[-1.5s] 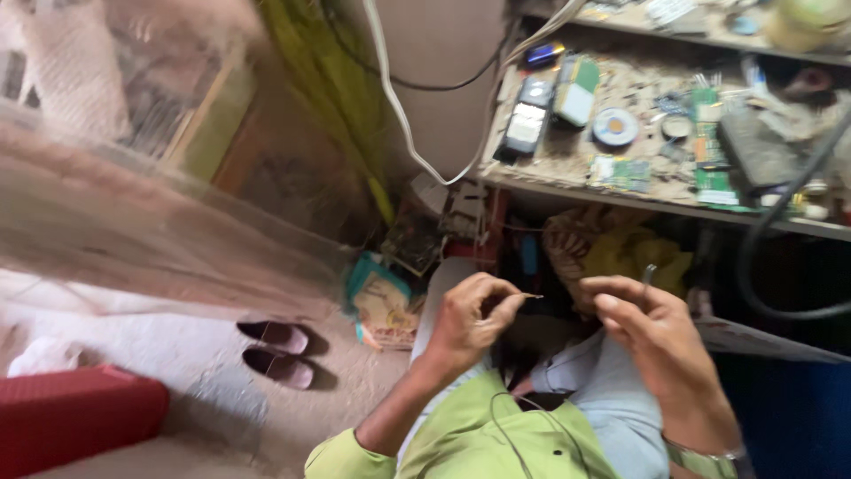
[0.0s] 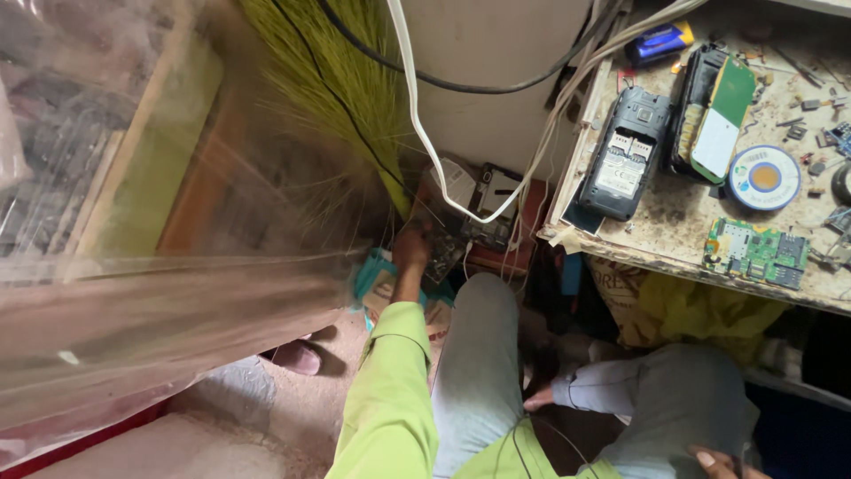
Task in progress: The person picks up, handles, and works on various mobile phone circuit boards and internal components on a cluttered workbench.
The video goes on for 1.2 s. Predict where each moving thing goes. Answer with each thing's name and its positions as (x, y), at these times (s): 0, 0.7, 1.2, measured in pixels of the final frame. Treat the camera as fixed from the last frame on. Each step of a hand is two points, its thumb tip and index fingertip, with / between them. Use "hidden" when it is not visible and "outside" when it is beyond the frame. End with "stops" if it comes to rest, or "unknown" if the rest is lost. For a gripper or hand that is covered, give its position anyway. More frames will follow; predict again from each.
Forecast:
left hand: (433, 227)/(423, 222) (506, 355)/(489, 360) (517, 357)/(505, 358)
right hand: (689, 420)/(682, 422) outside outside

